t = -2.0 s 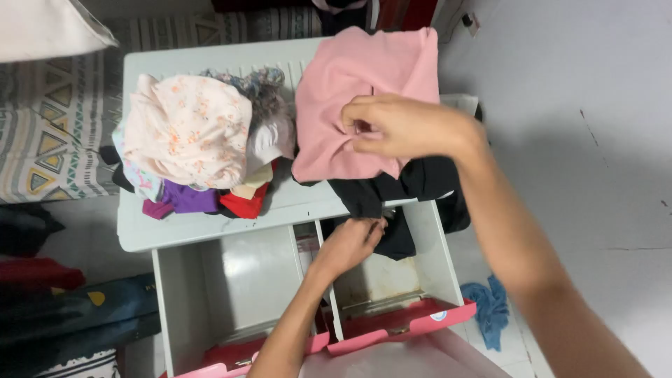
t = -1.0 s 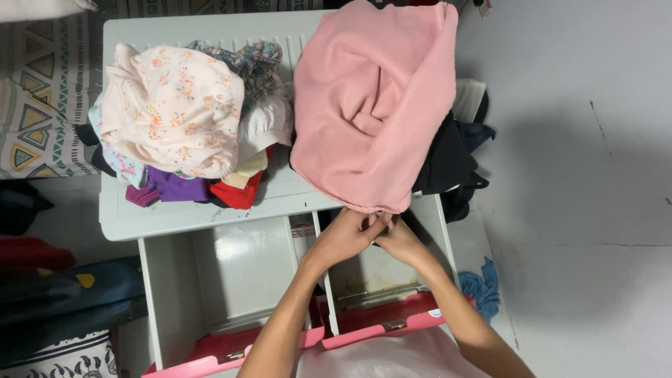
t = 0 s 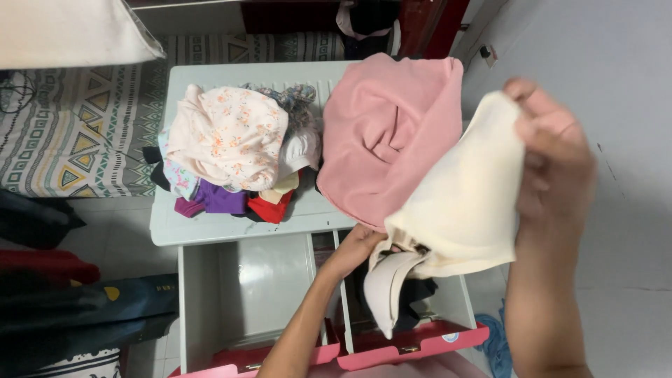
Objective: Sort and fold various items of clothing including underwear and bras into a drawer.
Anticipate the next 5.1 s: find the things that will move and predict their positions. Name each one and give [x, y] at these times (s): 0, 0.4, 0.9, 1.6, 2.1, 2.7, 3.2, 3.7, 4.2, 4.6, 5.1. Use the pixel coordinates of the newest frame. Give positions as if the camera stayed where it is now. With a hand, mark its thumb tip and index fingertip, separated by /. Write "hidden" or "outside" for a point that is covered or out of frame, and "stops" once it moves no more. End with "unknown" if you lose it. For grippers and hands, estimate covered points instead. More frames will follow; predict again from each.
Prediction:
cream bra: [457, 205] [465, 53] [369, 143] [384, 191] stops
pale pinkish-white bra: [384, 292] [384, 292] [384, 292] [384, 292] [361, 293] [379, 291] [440, 115] [328, 141] [306, 158] stops
dark navy bra: [415, 299] [415, 299] [415, 299] [415, 299] [415, 299] [415, 299] [415, 299] [415, 299] [415, 299] [387, 284] [434, 267]
left hand: [385, 235]/[396, 230] [396, 233]/[408, 233] [394, 232]/[407, 230] [380, 239]/[398, 243] [333, 255]/[322, 261] [315, 248]/[304, 257] [313, 251]/[304, 256] [311, 249]/[301, 254] stops
right hand: [524, 128]/[506, 101] outside/[569, 6] [388, 119]/[382, 110] [390, 283]/[382, 278] [364, 303]/[375, 285] [429, 302]/[441, 292] [496, 163]/[491, 164] [350, 157]/[362, 157] [402, 208]/[407, 213] [376, 319]/[384, 306] [504, 251]/[481, 219]

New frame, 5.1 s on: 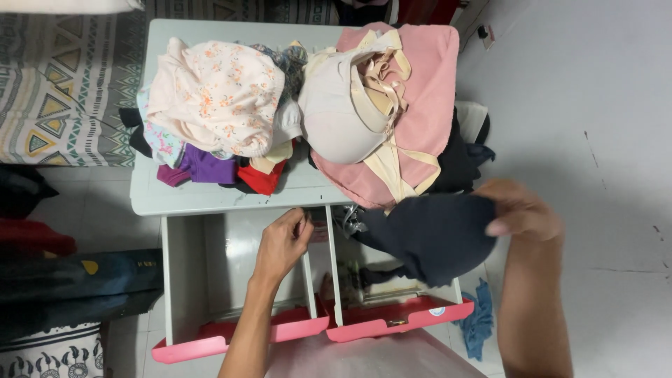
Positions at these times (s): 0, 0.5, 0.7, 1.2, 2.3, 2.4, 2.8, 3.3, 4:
dark navy bra: [439, 236] outside outside [374, 94] [378, 72] stops
crumpled small plastic bag: [350, 219] [350, 219] [350, 219] [350, 219] [353, 213] [349, 213] [365, 286] [361, 288] [359, 287]
right hand: [501, 226]/[482, 196] outside outside [397, 67]/[399, 74] [351, 221]/[361, 193] [355, 210]/[351, 190] [368, 283]/[364, 261] [353, 299]/[356, 249] [354, 294]/[354, 251]

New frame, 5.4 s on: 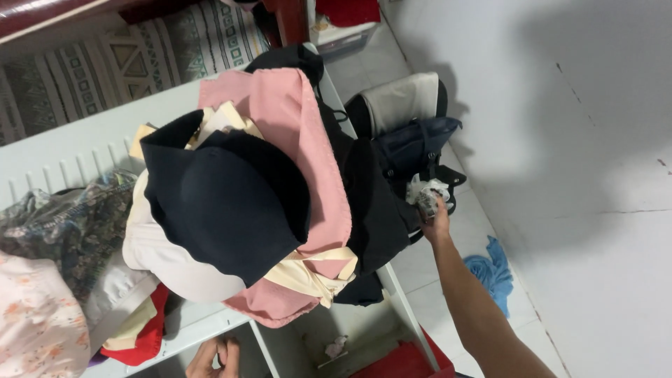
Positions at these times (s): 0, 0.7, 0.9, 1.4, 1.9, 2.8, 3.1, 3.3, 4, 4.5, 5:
crumpled small plastic bag: [426, 195] [419, 183] stops
clear plastic bag with white contents: hidden hidden hidden hidden hidden outside [391, 238] [382, 207] hidden hidden hidden
left hand: [228, 339]/[227, 329] [233, 332]/[227, 345] [241, 326]/[232, 342] [233, 330]/[221, 347] [225, 352]/[214, 362] [231, 355]/[218, 375] [242, 357]/outside [248, 357]/outside [248, 356]/[233, 376] [245, 369]/outside [246, 370]/outside
right hand: [439, 196]/[432, 192] [434, 184]/[432, 189] [439, 187]/[436, 188] [329, 328]/[343, 290] [304, 292]/[332, 290] [451, 289]/[449, 287] [418, 192]/[415, 202] [386, 179]/[392, 189] [310, 327]/[309, 300] [310, 317]/[309, 283] [305, 315]/[312, 299]

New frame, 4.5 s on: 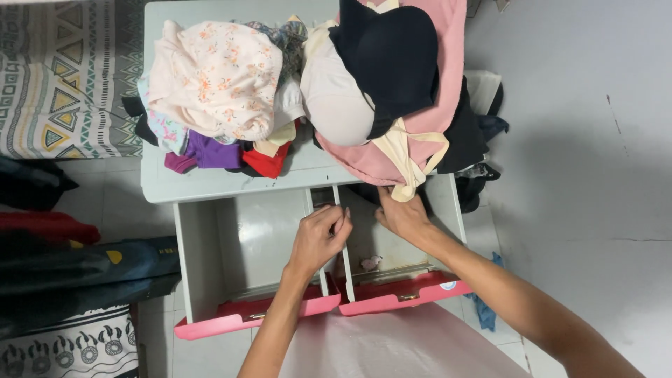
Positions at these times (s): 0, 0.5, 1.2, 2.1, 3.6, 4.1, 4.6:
small pinkish scrap: [371, 264] [371, 264] hidden [376, 275] [429, 131] hidden hidden
right hand: [380, 214]/[383, 183] [381, 205]/[389, 192] [374, 278]/[383, 265] [385, 282]/[375, 278] [436, 121]/[429, 125] [521, 139]/[511, 142] [394, 208]/[394, 185]

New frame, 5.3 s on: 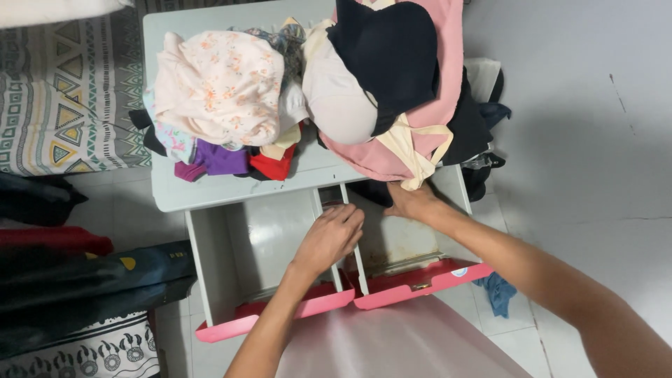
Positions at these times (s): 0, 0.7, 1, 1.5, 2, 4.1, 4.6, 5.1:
black seamless underwear: [373, 192] [405, 220] [464, 198] [367, 67] [356, 64] [380, 86] stops
left hand: [359, 233]/[355, 223] [362, 235]/[351, 235] [363, 329]/[358, 320] [327, 317]/[324, 307] outside unknown
right hand: [386, 210]/[385, 170] [432, 214]/[427, 195] [549, 184]/[541, 173] [422, 90]/[391, 33] [394, 112]/[366, 81] [323, 182]/[314, 182] [324, 184]/[315, 184] [320, 180]/[311, 180]

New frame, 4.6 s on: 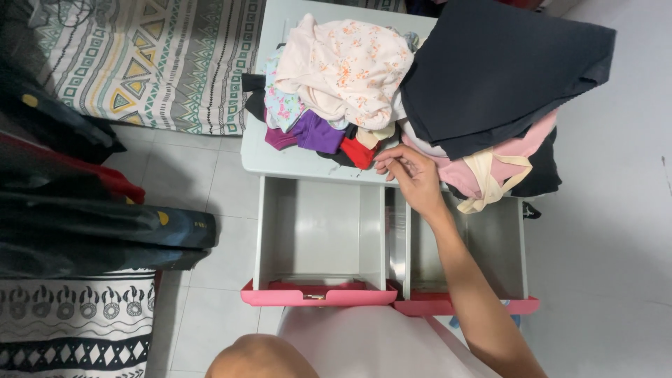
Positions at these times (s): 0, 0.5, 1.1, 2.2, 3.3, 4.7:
black seamless underwear: [496, 73] [496, 73] [496, 73] [496, 73] [479, 49] [533, 28]
cream floral underwear: [343, 70] [343, 70] [343, 70] [343, 70] [349, 45] [363, 103]
right hand: [388, 160]/[379, 159] [386, 156]/[377, 154] [471, 168]/[415, 129] [440, 165]/[409, 138] [438, 45]/[444, 23] [418, 76]/[409, 54]

